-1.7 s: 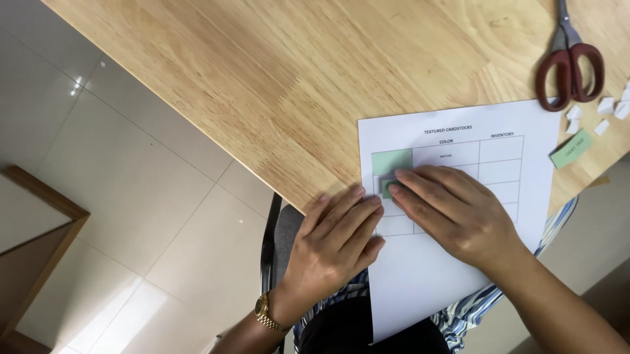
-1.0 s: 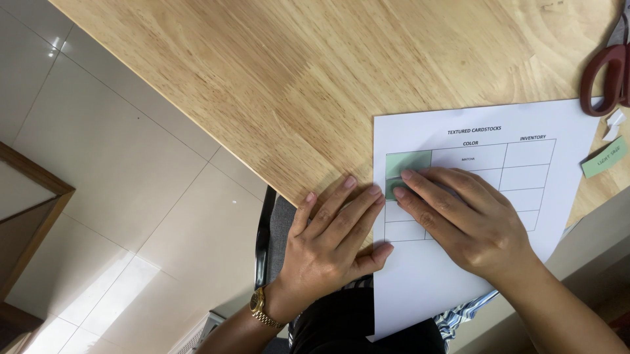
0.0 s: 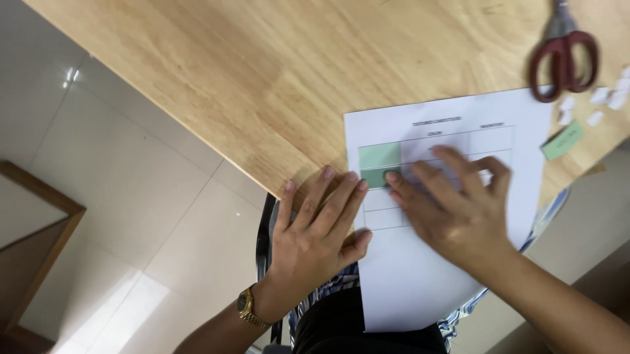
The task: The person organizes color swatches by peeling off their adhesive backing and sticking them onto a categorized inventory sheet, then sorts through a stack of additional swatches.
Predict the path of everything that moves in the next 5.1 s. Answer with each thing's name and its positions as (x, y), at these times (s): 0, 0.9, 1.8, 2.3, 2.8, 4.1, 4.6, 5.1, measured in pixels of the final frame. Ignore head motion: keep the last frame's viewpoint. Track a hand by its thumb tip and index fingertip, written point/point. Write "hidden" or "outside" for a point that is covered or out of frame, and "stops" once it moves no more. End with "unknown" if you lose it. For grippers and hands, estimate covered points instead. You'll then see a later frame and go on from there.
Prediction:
dark green swatch: (380, 178) (433, 243) stops
roll of white tape: hidden hidden outside outside (567, 308) outside outside outside
left hand: (369, 227)/(364, 183) (351, 213)/(350, 166) outside outside (566, 307)/(584, 278) outside outside outside
right hand: (389, 183)/(394, 181) (425, 240)/(403, 200) (537, 217)/(533, 208) (519, 204)/(515, 198) (587, 320)/(560, 310) outside outside outside

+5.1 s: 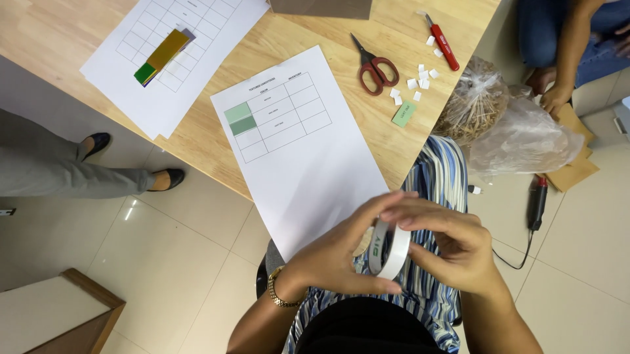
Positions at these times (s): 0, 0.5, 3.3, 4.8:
roll of white tape: (390, 248) (371, 231) outside (280, 172)
red-handled scissors: (371, 63) (371, 63) hidden (387, 46)
left hand: (397, 291)/(404, 193) (396, 262)/(384, 193) outside/(384, 303) (290, 195)/(280, 148)
right hand: (400, 246)/(399, 229) (389, 247)/(386, 229) unknown

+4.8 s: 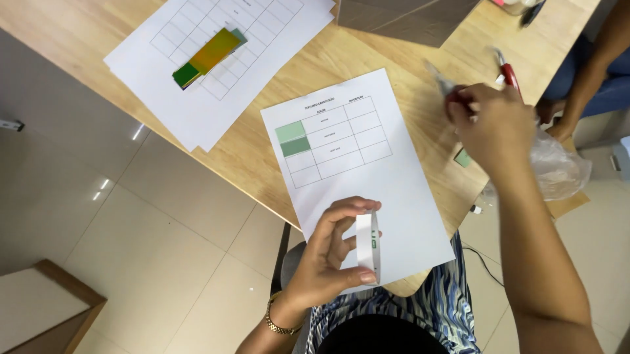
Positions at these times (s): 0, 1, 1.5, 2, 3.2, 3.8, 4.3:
roll of white tape: (368, 248) (471, 304) (465, 297) (406, 271) (448, 199) (416, 114) (416, 114)
red-handled scissors: (453, 93) (505, 281) (503, 264) (451, 75) (437, 75) stops
small piece of white tape: hidden hidden (481, 270) (392, 220) (511, 238) (509, 230) (501, 184)
left hand: (376, 274)/(364, 217) (484, 341)/(487, 275) (473, 328)/(482, 265) (418, 290)/(382, 216) (464, 222)/(470, 165) (465, 157)/(474, 139) (468, 209)/(467, 164)
right hand: (455, 107)/(454, 99) (513, 332)/(544, 295) (508, 305)/(513, 265) (447, 91)/(465, 78) (511, 245)/(514, 241) (512, 234)/(513, 230) (503, 185)/(506, 186)

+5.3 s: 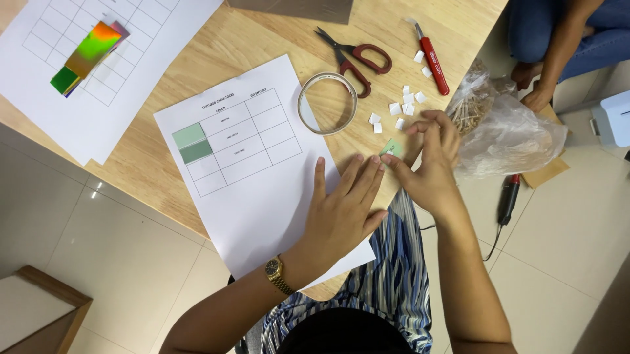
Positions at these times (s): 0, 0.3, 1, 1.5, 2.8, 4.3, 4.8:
light green labeled swatch: (391, 150) (399, 139) (425, 234) (419, 258) (341, 224) (218, 182) (203, 168)
small piece of white tape: (388, 155) (396, 176) (420, 240) hidden hidden hidden hidden
left hand: (387, 209)/(383, 167) (386, 209)/(383, 167) (418, 253)/(421, 241) (414, 274)/(423, 268) (332, 244)/(342, 237) (190, 205)/(177, 186) (196, 199)/(182, 184)
right hand: (384, 155)/(412, 137) (405, 136)/(422, 125) (427, 239)/(433, 238) (422, 261)/(422, 257) (344, 236)/(346, 232) (218, 191)/(202, 188) (197, 173)/(191, 172)

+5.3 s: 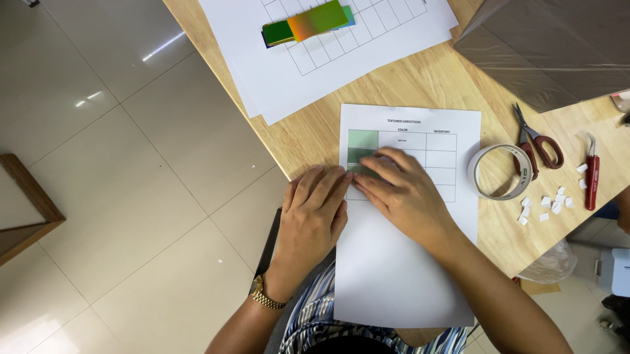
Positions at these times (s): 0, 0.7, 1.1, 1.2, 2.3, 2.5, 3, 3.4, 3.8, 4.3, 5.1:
sheet with brown and bright swatches: hidden hidden hidden hidden (473, 299) (537, 311) (592, 318) (490, 289) (428, 305) (406, 268) (394, 292)
sheet with black, gray and red swatches: hidden hidden hidden hidden (373, 294) (329, 289) (292, 281) (372, 289) (407, 294) (398, 265) (396, 285)
left hand: (343, 201)/(349, 178) (350, 205)/(356, 181) outside unknown
right hand: (361, 181)/(356, 177) outside unknown

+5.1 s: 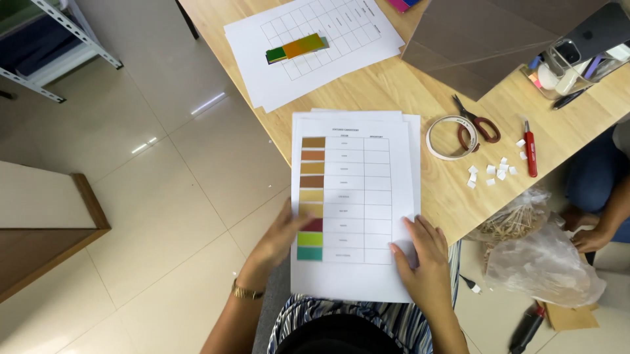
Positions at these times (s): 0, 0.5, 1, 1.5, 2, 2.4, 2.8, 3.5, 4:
inventory sheet with green swatches: (413, 197) (416, 239) (472, 162) (461, 106) (446, 85) outside outside outside hidden
sheet with brown and bright swatches: (351, 206) (367, 213) (439, 142) (451, 111) (450, 103) outside outside outside outside
sheet with black, gray and red swatches: (354, 205) (378, 210) (451, 146) (455, 108) (448, 94) outside outside outside hidden
stack of blank inventory sheets: (310, 47) (310, 47) (310, 47) (310, 47) (310, 47) (310, 47) (314, 36) (317, 52) (345, 144)
stack of iridescent swatches: (296, 48) (296, 48) (296, 48) (296, 48) (296, 48) (296, 48) (296, 48) (298, 55) (331, 157)
left hand: (310, 209)/(304, 190) (308, 240)/(308, 203) (346, 161)/(328, 125) (341, 142)/(336, 121) (342, 146)/(336, 127) (235, 37)/(200, 7) outside (282, 23)/(286, 7) (289, 140)/(288, 119)
right hand: (393, 248)/(405, 220) (427, 229)/(439, 201) (461, 167)/(492, 137) (441, 156)/(462, 135) (408, 158)/(419, 149) (376, 63)/(387, 44) (288, 106)/(294, 69) (294, 111)/(301, 80) (358, 216)/(356, 177)

